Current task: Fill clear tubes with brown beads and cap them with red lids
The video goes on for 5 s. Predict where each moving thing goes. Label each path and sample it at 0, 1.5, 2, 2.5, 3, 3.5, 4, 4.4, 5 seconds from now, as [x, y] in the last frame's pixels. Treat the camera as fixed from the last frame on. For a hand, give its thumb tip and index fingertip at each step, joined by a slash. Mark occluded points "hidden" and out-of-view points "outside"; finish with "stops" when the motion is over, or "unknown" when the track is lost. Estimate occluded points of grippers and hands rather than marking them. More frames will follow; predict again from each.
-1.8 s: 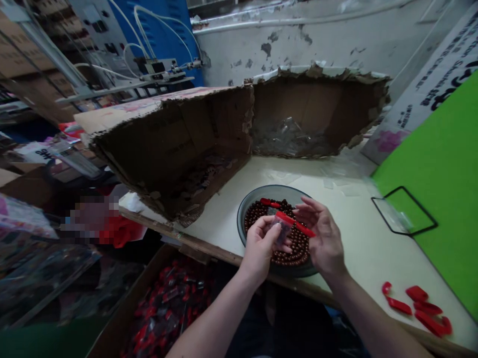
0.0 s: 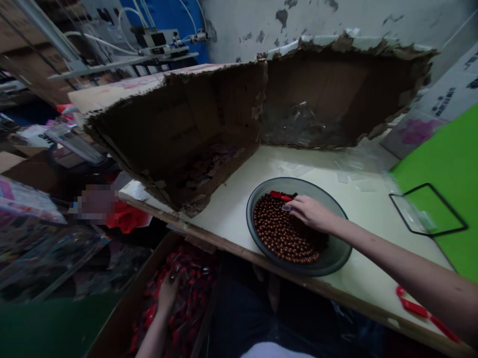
clear tube of brown beads: hidden hidden [288, 228] [288, 218] [297, 210] [305, 219] [285, 205] [273, 203] [279, 209]
red hinged lid: [280, 196] [280, 196] [280, 196] [280, 196] [280, 196] [280, 196] [283, 199] [287, 202] [294, 208]
left hand: [180, 272]/[177, 270] [152, 278]/[154, 273] [295, 245]/[303, 232] [283, 225]/[282, 212] [297, 224]/[293, 208] [303, 222]/[297, 215] [289, 218]/[281, 201] [277, 211]/[270, 199] [279, 210]/[276, 206]
right hand: [291, 211]/[285, 206] [279, 232]/[275, 226] unknown

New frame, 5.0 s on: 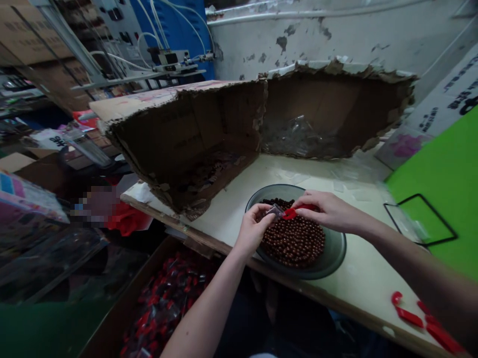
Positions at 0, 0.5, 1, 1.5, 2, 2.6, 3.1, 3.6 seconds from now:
clear tube of brown beads: [276, 213] [281, 218] [283, 219] [282, 219] [281, 219] [282, 227] [284, 227] [291, 234]
red hinged lid: [290, 213] [299, 213] [293, 203] [295, 208] [292, 208] [288, 215] [286, 211] [299, 219]
left hand: [276, 214]/[273, 210] [284, 221]/[282, 215] [284, 216]/[284, 214] [286, 220]/[286, 215] [284, 219]/[284, 213] [281, 221]/[280, 218] [286, 221]/[282, 220] [293, 226]/[289, 224]
right hand: [297, 211]/[293, 213] [300, 212]/[305, 215] [290, 205]/[289, 194] [287, 210]/[293, 204] [284, 209]/[292, 202] [296, 198]/[291, 192] [295, 218]/[289, 214] [310, 182]/[295, 189]

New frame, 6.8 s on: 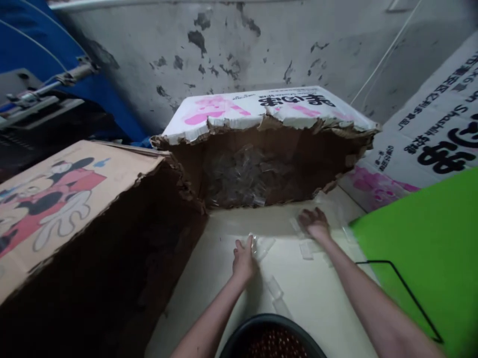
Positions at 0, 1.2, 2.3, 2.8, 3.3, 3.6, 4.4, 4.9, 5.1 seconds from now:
left hand: [254, 268]/[252, 237] [255, 220]/[245, 212] [253, 164]/[251, 153] [258, 217]/[242, 210] [259, 214]/[243, 209] [275, 221]/[267, 215] [285, 209]/[287, 210] [261, 193]/[258, 188] [282, 248]/[278, 233]
right hand: [301, 216]/[304, 211] [313, 215]/[319, 211] [288, 161]/[284, 160] unknown

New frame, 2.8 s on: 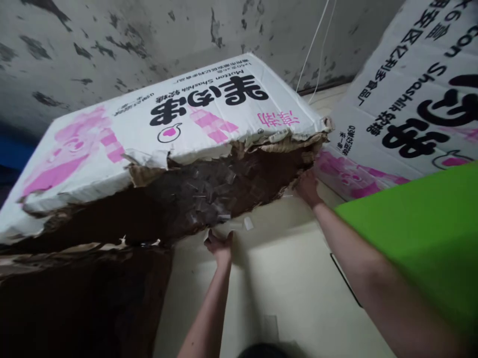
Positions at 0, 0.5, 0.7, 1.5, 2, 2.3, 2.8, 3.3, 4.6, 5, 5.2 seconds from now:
torn white and pink cardboard box: [179, 159] [179, 159] [179, 159] [179, 159] [179, 159] [179, 159] [179, 159] [193, 157] [187, 109] stops
left hand: [230, 234]/[211, 231] [229, 232]/[211, 232] [246, 238]/[237, 232] [252, 226]/[257, 222] [219, 220]/[216, 212] [258, 267]/[252, 249] [228, 225]/[227, 223] [205, 224]/[205, 224] [203, 170]/[201, 168] [168, 222]/[149, 221] [174, 224]/[165, 223]

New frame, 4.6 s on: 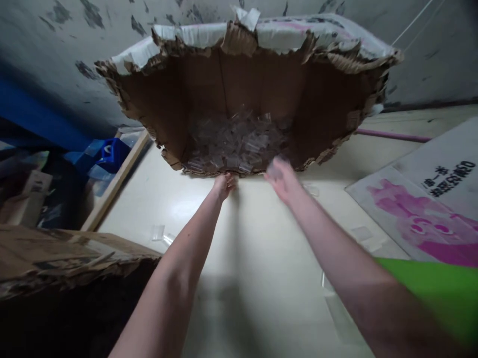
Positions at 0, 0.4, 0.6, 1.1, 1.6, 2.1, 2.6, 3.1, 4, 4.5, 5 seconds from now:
empty clear tube: [158, 233] [158, 233] [158, 233] [158, 233] [165, 206] [174, 175] [189, 125] hidden hidden hidden hidden
empty clear tube: [311, 190] [298, 191] [293, 192] [281, 208] hidden hidden hidden hidden hidden hidden hidden
handful of empty clear tubes: hidden hidden hidden hidden hidden hidden hidden [353, 318] [353, 318] [359, 323] [346, 303]
left hand: [231, 174]/[229, 170] [181, 227]/[160, 221] [187, 229]/[176, 226] [219, 195]/[213, 192] [183, 194]/[164, 184] [175, 228]/[168, 220] [192, 152]/[180, 141] [182, 261]/[179, 249] [300, 271]/[291, 257] [323, 303]/[314, 269] [324, 288]/[315, 268]
right hand: [275, 161]/[277, 162] [294, 186]/[307, 179] [290, 193]/[295, 183] [280, 201]/[281, 192] unknown

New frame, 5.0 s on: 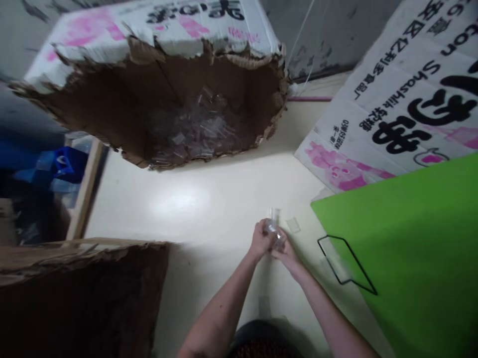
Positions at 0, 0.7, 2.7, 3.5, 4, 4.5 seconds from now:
handful of empty clear tubes: [274, 235] [203, 103] hidden hidden hidden hidden
left hand: [276, 233]/[271, 222] [190, 104]/[180, 94] [199, 137]/[191, 133] [323, 267]/[320, 262] [316, 268]/[313, 263] [221, 168]/[205, 150]
right hand: [272, 250]/[277, 227] [255, 137]/[264, 121] [258, 183]/[260, 171] [330, 269]/[329, 266] unknown

